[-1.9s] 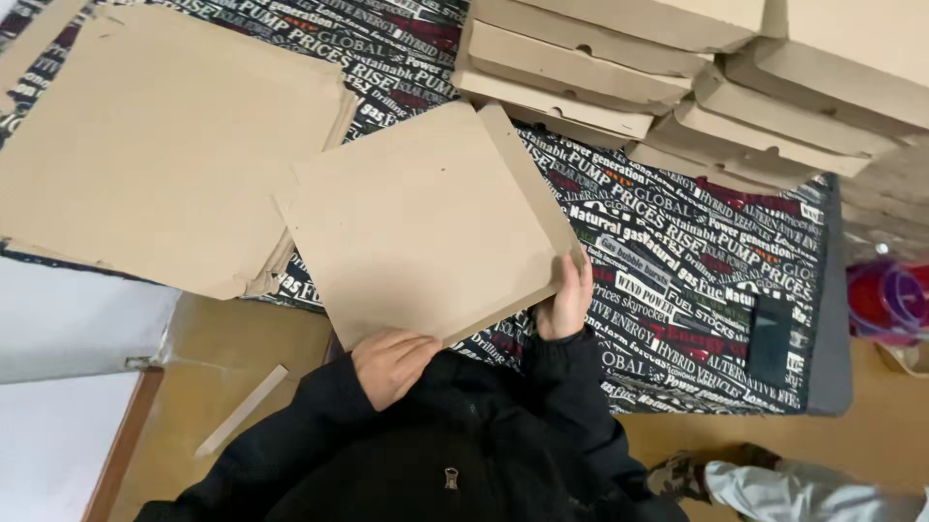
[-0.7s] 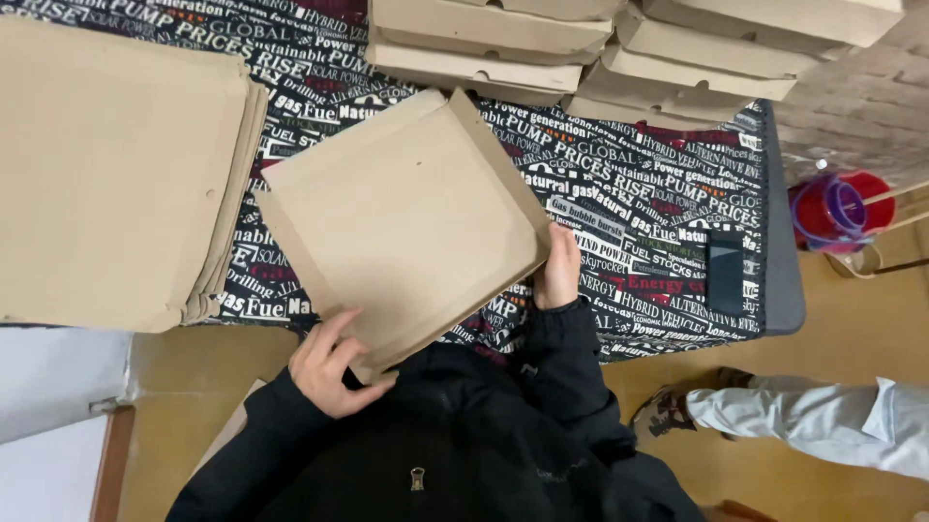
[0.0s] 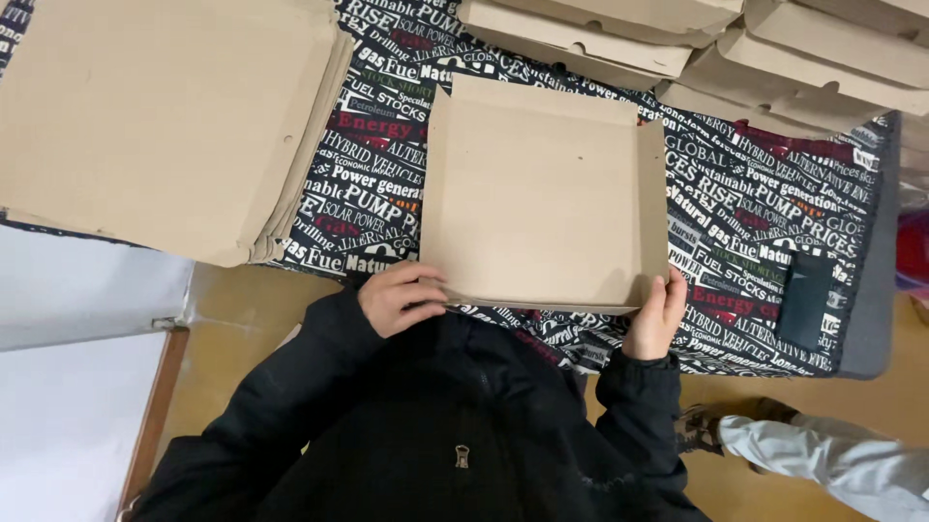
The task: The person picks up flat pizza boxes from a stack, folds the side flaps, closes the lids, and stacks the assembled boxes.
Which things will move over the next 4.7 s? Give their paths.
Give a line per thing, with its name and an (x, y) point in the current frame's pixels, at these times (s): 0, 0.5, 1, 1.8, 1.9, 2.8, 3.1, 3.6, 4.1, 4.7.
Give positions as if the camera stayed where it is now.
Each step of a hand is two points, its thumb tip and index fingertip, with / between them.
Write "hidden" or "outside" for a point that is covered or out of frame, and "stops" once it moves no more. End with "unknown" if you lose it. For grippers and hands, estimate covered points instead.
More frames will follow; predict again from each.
cardboard pizza box base: (546, 196) (553, 192) (581, 184) (557, 201) stops
cardboard pizza box lid: (152, 109) (152, 109) (152, 109) (88, 139) (63, 151) (181, 154) (185, 153) (221, 142) (358, 161) (479, 248)
left hand: (446, 305)/(445, 299) (458, 295)/(460, 276) (469, 272)/(466, 234) (223, 207)/(227, 207) (226, 225)/(237, 219) (254, 299)/(227, 257) (246, 266)/(235, 261) (255, 259)/(244, 252) (203, 302)/(200, 288) (271, 318)/(280, 310)
right hand: (662, 279)/(664, 265) (649, 286)/(662, 268) (670, 289)/(689, 272) (464, 274)/(461, 250) (405, 273)/(396, 231) (357, 206)/(372, 209) (354, 217)/(367, 218) (341, 246)/(337, 222) (627, 184)/(628, 133) (685, 159)/(638, 133)

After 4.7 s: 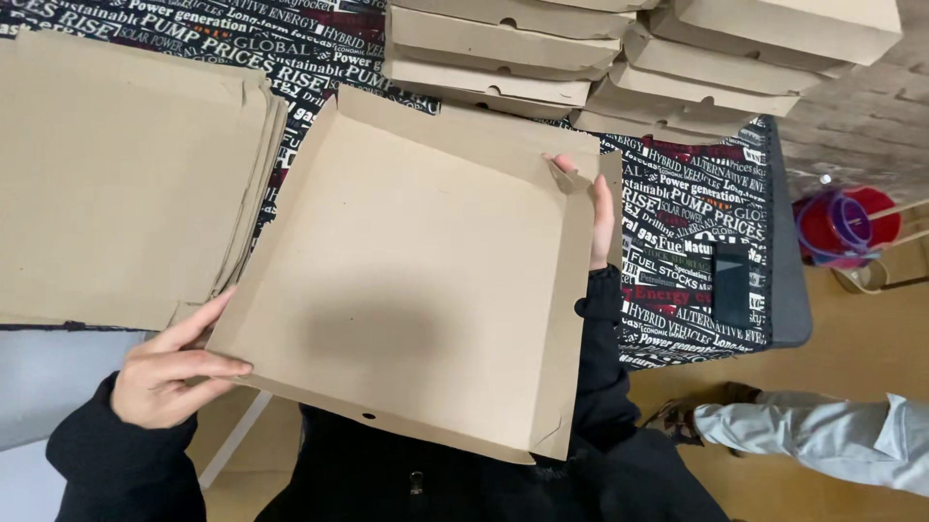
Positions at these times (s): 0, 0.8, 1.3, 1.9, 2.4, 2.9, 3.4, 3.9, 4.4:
cardboard pizza box base: (537, 138) (537, 138) (537, 138) (519, 214) (532, 220) (526, 214) (515, 217) stops
cardboard pizza box lid: (414, 276) (459, 278) (610, 259) (810, 270) (745, 223) (765, 225) (760, 230) (700, 201) (706, 196)
left hand: (233, 377)/(242, 367) (291, 325)/(296, 325) (401, 291)/(392, 213) (420, 284)/(414, 290) (425, 303)/(414, 307) (386, 310)/(382, 314) (403, 300)/(397, 301) (422, 309)/(410, 308) (404, 216)/(398, 194)
right hand: (600, 176)/(557, 158) (632, 204)/(588, 198) (771, 316)/(752, 281) outside (871, 301)/(884, 265) (912, 292)/(916, 275) (908, 309)/(905, 288) (741, 269)/(774, 243) (639, 300)/(689, 282)

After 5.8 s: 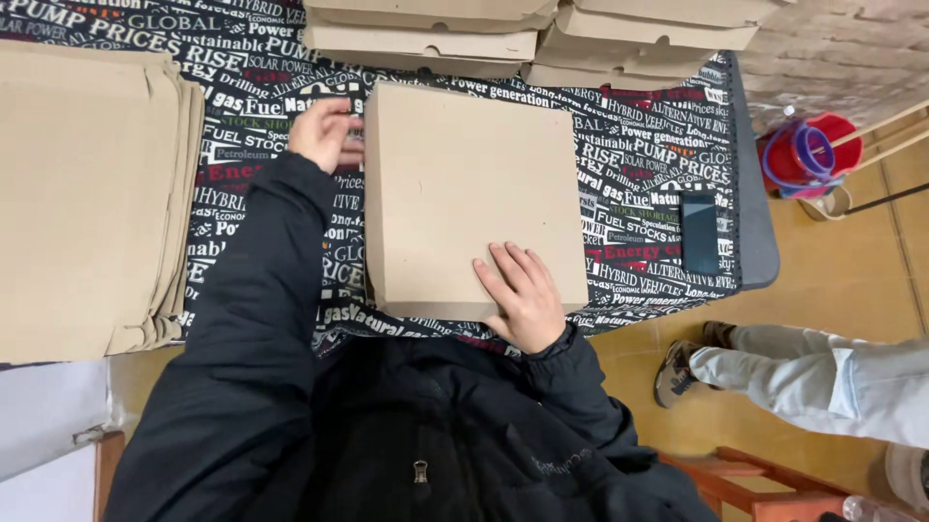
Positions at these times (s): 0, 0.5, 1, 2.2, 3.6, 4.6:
cardboard pizza box lid: (475, 199) (479, 199) (473, 194) (603, 140) hidden hidden
cardboard pizza box base: (80, 200) (80, 200) (80, 200) (80, 200) (80, 200) (24, 204)
left hand: (340, 121)/(349, 105) (379, 274)/(353, 232) (380, 282)/(359, 247) (453, 249)/(441, 173) unknown
right hand: (494, 308)/(477, 263) (458, 317)/(468, 261) (525, 283)/(546, 248) (716, 315)/(697, 270) (556, 294)/(570, 265) (565, 288)/(579, 264)

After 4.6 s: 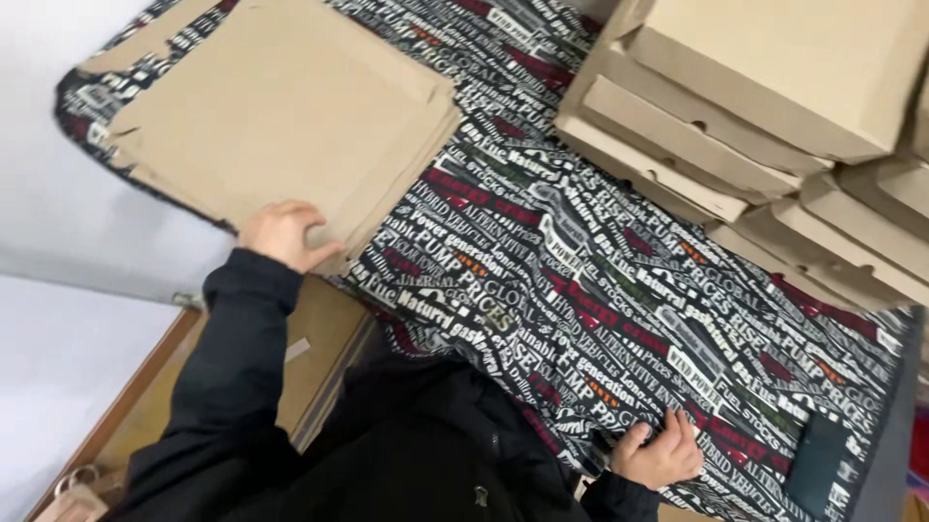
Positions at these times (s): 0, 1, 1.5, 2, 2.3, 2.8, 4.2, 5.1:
cardboard pizza box base: (283, 123) (477, 271) (525, 294) (519, 280) (517, 274) (558, 273) (620, 311) (614, 271)
left hand: (341, 247)/(319, 225) (425, 392)/(416, 391) (444, 422)/(451, 371) (430, 357)/(440, 349) (449, 365)/(456, 355) (531, 390)/(534, 381) (516, 251)/(527, 236) (497, 326)/(513, 311)
right hand: (649, 426)/(672, 413) (633, 398)/(641, 362) (667, 387)/(672, 376) (682, 358)/(674, 336) (680, 340)/(665, 316) (708, 359)/(739, 345) (544, 418)/(548, 410) (598, 369)/(601, 365)

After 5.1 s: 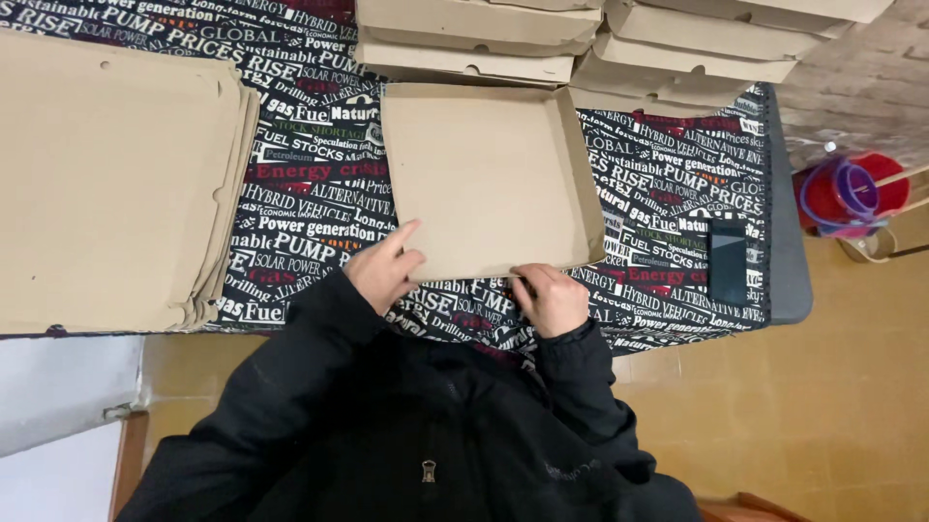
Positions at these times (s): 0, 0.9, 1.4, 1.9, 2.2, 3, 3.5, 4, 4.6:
cardboard pizza box lid: (109, 181) (109, 181) (109, 181) (109, 181) (109, 181) (109, 181) (31, 223) (54, 226) outside
left hand: (411, 286)/(417, 266) (393, 290)/(391, 281) (390, 290)/(391, 290) (392, 281)/(400, 275) (398, 275)/(401, 270) (389, 260)/(371, 222) (205, 276)/(179, 270) (218, 263)/(205, 270) (189, 375)/(142, 345)
right hand: (513, 279)/(514, 274) (492, 292)/(494, 288) (500, 296)/(513, 280) (582, 239)/(590, 223) (589, 229)/(598, 214) (587, 218)/(607, 199) (411, 284)/(402, 263) (298, 288)/(285, 271) (219, 273)/(217, 261)

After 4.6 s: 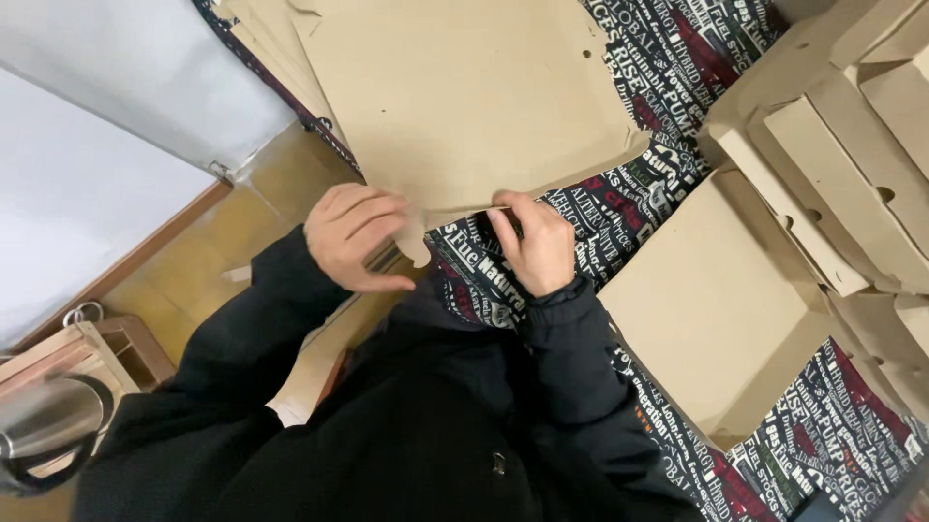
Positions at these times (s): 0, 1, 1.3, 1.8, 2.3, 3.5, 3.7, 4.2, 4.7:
cardboard pizza box lid: (457, 94) (507, 116) (568, 110) (727, 156) (766, 203) (772, 295) (770, 268) (749, 238) (703, 188)
left hand: (424, 281)/(411, 226) (417, 243)/(407, 241) (424, 273)/(427, 274) (463, 290)/(454, 298) (466, 295)/(452, 291) (469, 280)/(456, 277) (464, 288)/(452, 278) (470, 307)/(466, 307) (485, 318)/(475, 316)
right hand: (487, 212)/(492, 200) (629, 236)/(659, 230) (710, 268)/(742, 264) (835, 414)/(844, 373) (824, 468)/(844, 413) (798, 485)/(845, 474) (808, 461)/(856, 458) (810, 454)/(821, 394) (752, 442)/(755, 374)

